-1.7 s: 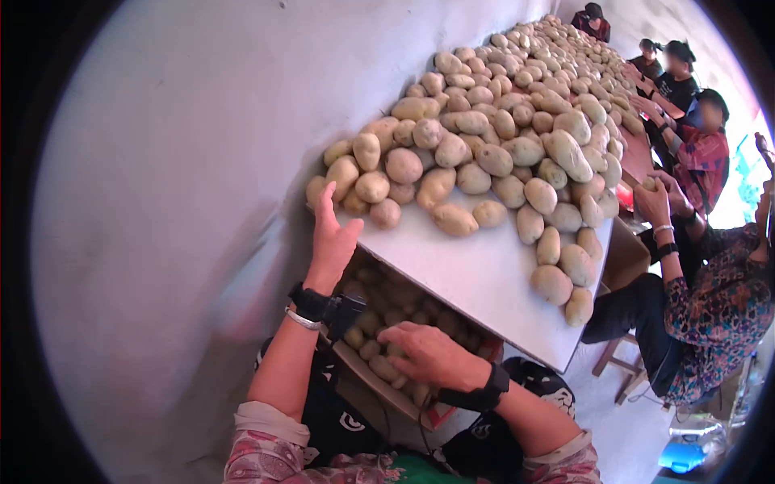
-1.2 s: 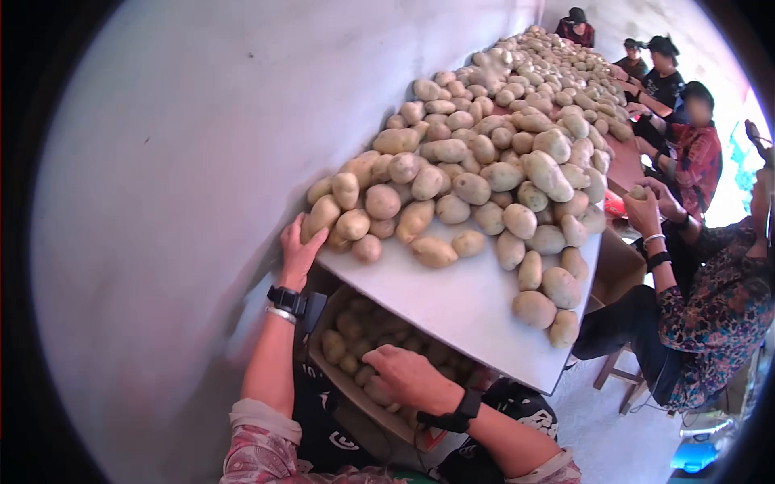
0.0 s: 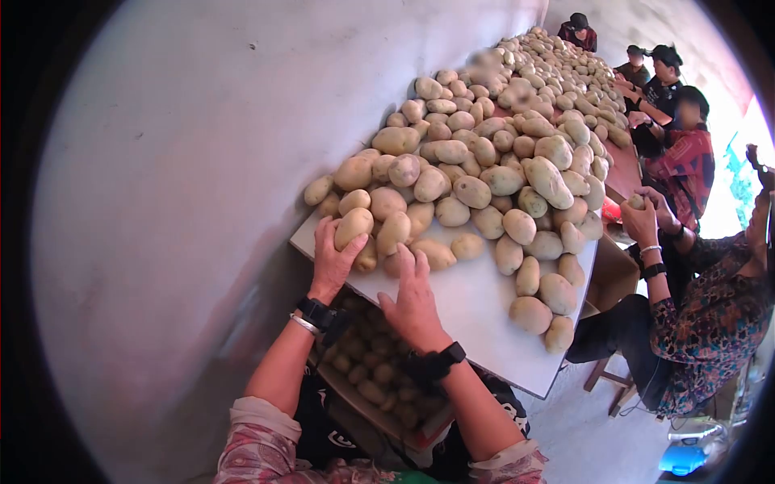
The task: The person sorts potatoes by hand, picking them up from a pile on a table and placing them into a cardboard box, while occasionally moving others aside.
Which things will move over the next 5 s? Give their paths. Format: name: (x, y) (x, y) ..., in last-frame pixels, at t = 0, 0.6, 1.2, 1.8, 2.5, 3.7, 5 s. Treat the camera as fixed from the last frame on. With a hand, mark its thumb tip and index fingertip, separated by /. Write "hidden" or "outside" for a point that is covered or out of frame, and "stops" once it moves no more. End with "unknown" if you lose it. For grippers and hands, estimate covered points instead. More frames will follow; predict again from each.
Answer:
long tan potato: (352, 227) (329, 242) stops
oblong yellowish potato: (392, 232) (384, 234) (385, 242) (386, 240) (374, 257) (393, 275) (394, 290)
left hand: (365, 238)/(342, 222) (287, 224)/(299, 224) (300, 223)/(296, 218) (303, 248)/(287, 225) (336, 262)/(327, 223) (416, 291)/(404, 263) (417, 305)/(396, 276)
right hand: (383, 290)/(407, 244) (382, 275)/(380, 227) (386, 289)/(398, 238) (375, 277)/(377, 229) (379, 303)/(373, 247) (407, 310)/(409, 262) (401, 336)/(400, 273)

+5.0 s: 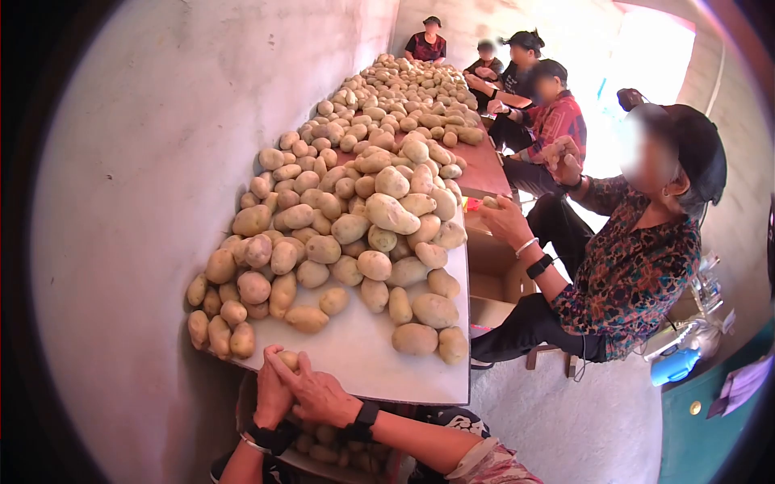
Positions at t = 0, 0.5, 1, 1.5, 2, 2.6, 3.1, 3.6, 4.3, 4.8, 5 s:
oblong yellowish potato: (287, 361) (287, 360) (287, 360) (287, 359) (285, 360) (248, 360) (246, 369) (290, 430) hidden hidden hidden
left hand: (305, 369)/(279, 349) (304, 367)/(280, 349) (304, 367)/(280, 349) (304, 367)/(279, 349) (300, 366)/(281, 351) (234, 341)/(242, 339) (233, 345)/(247, 343) (304, 424)/(306, 416) (237, 374)/(230, 360) (244, 352)/(214, 313) (254, 351)/(224, 305)
right hand: (303, 400)/(273, 348) (303, 400)/(274, 347) (304, 398)/(273, 347) (304, 398)/(273, 346) (303, 404)/(278, 352) (294, 431)/(286, 420) (320, 327)/(311, 333) (380, 313)/(357, 322) (356, 311)/(338, 317) (339, 317)/(322, 323) (335, 322)/(317, 328)

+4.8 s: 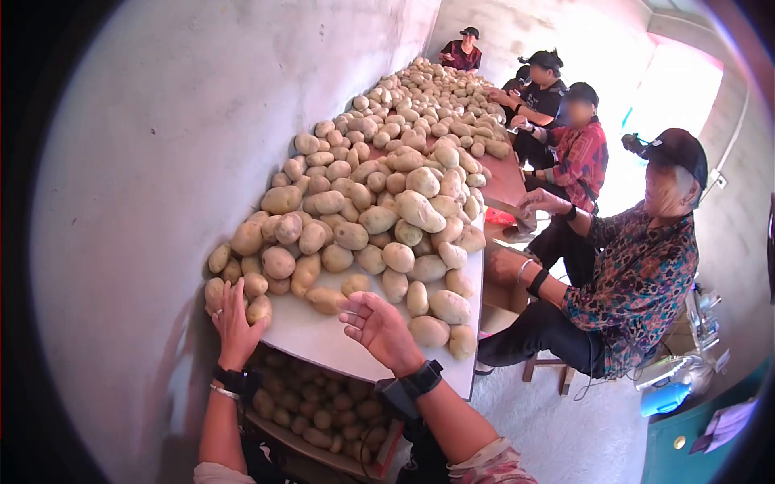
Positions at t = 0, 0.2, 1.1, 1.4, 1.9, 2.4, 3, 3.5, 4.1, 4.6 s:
yellow potato with a pale scuff: (258, 311) (260, 308) (263, 324) (264, 324) (264, 324) (288, 335) (296, 341) (271, 323) stops
small tan potato: (254, 286) (254, 286) (268, 293) (271, 300) (273, 302) (308, 313) hidden hidden hidden hidden
left hand: (260, 321)/(237, 279) (270, 322)/(248, 272) (272, 339)/(261, 287) (272, 337)/(265, 286) (273, 339)/(271, 287) (298, 349)/(303, 299) (305, 360)/(301, 311) (277, 339)/(270, 294) (286, 342)/(278, 305) (282, 340)/(268, 294)
right hand: (369, 294)/(351, 298) (365, 298)/(347, 302) (355, 295)/(334, 307) (356, 297)/(336, 308) (370, 298)/(348, 311) (344, 312)/(333, 317) (314, 325)/(314, 305) (321, 354)/(314, 337) (320, 372)/(316, 364) (319, 367)/(314, 358)

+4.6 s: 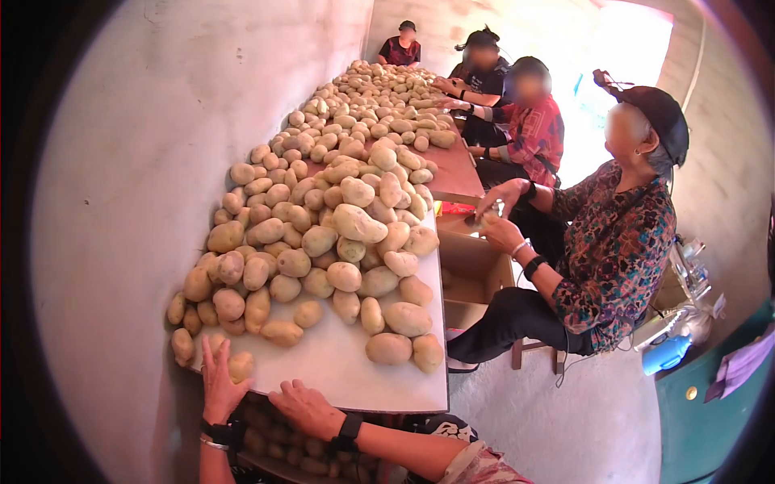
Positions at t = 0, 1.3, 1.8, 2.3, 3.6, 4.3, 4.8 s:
long tan potato: (216, 348) hidden hidden (236, 348) hidden (244, 359) (243, 365)

